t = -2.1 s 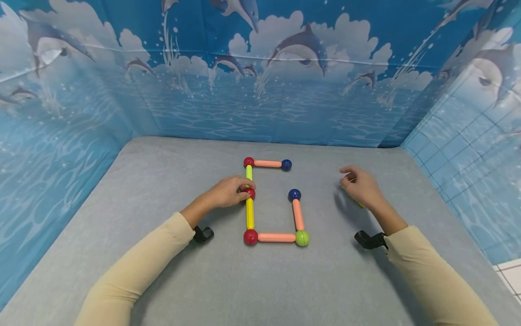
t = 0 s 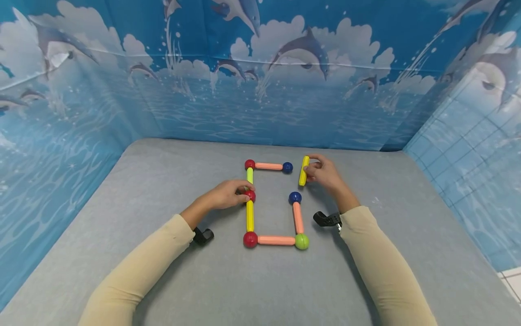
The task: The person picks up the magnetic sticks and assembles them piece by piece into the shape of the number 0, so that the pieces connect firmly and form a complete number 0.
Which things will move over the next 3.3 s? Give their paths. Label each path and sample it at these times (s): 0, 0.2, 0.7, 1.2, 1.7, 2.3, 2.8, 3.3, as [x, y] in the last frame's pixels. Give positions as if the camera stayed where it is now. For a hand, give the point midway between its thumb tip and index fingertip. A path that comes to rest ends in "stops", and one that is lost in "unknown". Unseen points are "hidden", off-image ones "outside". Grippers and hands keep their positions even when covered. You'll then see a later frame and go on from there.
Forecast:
yellow magnetic stick: [304, 171] [298, 172] [295, 175] [294, 180] [292, 182] [291, 183] [291, 180] [289, 179]
right hand: [314, 161] [307, 163] [304, 166] [302, 172] stops

